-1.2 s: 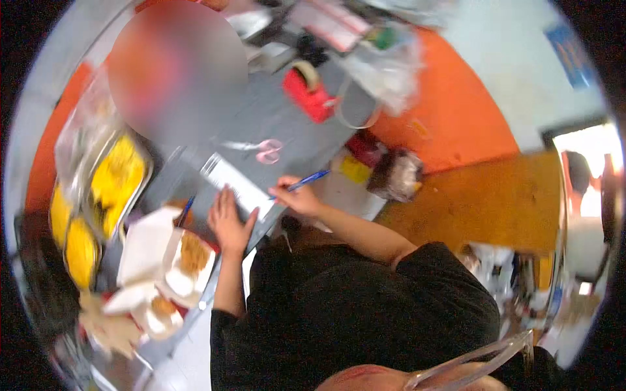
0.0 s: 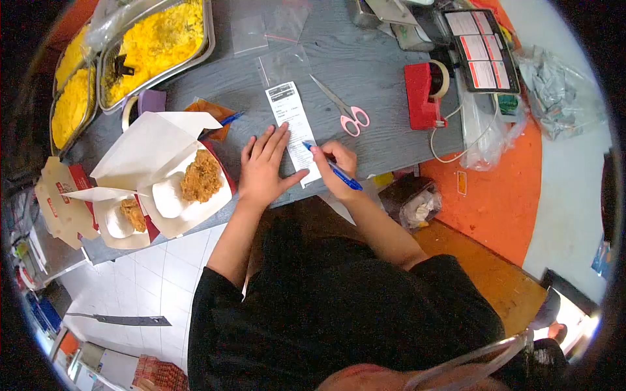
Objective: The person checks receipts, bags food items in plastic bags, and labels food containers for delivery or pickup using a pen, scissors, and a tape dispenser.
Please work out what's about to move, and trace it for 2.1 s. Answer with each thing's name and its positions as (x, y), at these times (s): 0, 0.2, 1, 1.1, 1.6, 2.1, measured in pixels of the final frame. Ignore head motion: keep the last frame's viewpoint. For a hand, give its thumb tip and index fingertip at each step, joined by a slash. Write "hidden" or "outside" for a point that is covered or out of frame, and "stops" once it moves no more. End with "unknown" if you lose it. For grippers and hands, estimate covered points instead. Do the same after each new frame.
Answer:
blue ballpoint pen: (334, 167) (326, 170) (337, 170) (338, 168) (337, 173) (337, 181)
right hand: (311, 152)/(320, 153) (310, 153)/(317, 157) (319, 150)/(328, 158) (319, 150)/(328, 157) (316, 159)/(327, 166) (321, 162)/(331, 171)

